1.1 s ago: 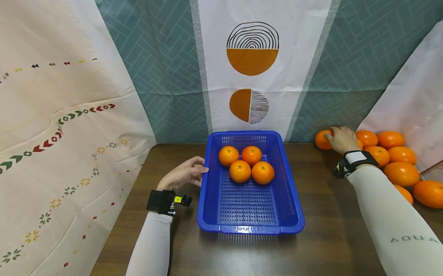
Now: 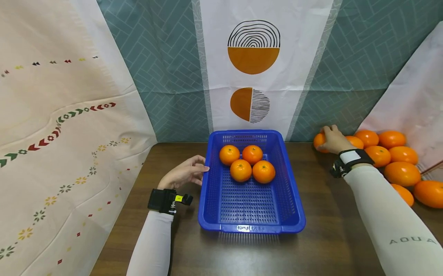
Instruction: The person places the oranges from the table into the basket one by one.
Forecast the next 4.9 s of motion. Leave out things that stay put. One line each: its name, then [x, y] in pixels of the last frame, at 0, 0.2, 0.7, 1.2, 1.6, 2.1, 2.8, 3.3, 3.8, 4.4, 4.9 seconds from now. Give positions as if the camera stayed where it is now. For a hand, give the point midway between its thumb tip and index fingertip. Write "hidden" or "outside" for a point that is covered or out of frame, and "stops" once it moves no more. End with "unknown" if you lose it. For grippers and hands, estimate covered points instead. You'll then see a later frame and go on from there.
orange: [323, 143] [322, 143] [316, 133] [291, 122] [273, 124] [250, 138] [223, 167] [224, 179] [226, 184] stops
right hand: [319, 139] [319, 140] [311, 129] [284, 119] [267, 123] [242, 138] [217, 168] [217, 180] [220, 187] [221, 190] [220, 191]

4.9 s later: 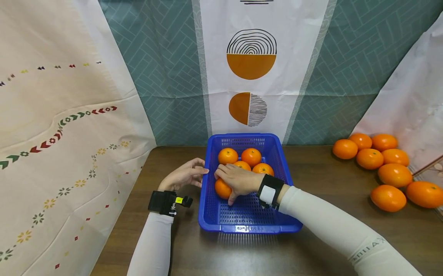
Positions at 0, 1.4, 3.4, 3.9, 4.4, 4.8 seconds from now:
orange: [395, 175] [395, 175] [395, 174] [394, 172] [400, 157] [369, 143]
right hand: [219, 193] [282, 126] [400, 163] [381, 161] [389, 141] [371, 136]

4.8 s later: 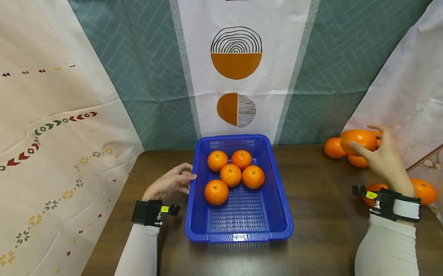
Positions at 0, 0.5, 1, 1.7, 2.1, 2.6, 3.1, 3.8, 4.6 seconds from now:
orange: [359, 143] [331, 139] [307, 143] [279, 153] [257, 165] [238, 178] [236, 187] [240, 193] [241, 193]
right hand: [360, 135] [333, 131] [310, 139] [280, 149] [256, 161] [232, 179] [232, 190] [235, 196] [239, 169]

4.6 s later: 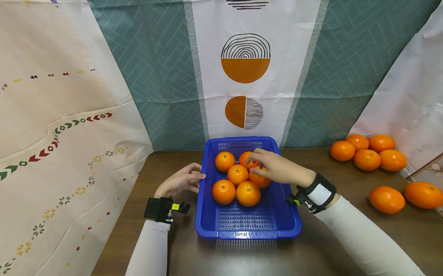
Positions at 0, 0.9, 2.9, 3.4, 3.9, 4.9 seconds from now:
orange: [387, 200] [387, 200] hidden hidden [338, 146] [285, 156]
right hand: [247, 169] [290, 135] unknown

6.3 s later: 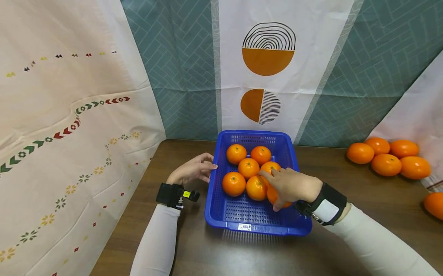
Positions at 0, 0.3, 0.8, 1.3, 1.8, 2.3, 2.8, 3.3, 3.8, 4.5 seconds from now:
orange: [279, 195] [279, 202] [278, 212] stops
right hand: [263, 193] [261, 198] [258, 195] [256, 180] [261, 175] [266, 168] [284, 152] [309, 142] [331, 142] [374, 144]

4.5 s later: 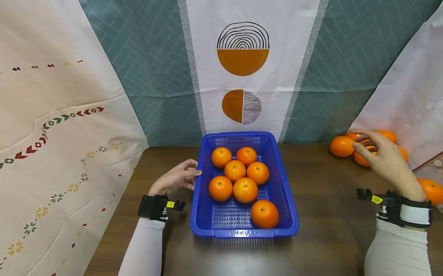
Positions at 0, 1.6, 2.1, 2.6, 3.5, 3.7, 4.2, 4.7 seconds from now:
orange: [428, 191] hidden hidden hidden [315, 149] [314, 150] [301, 152] [287, 154]

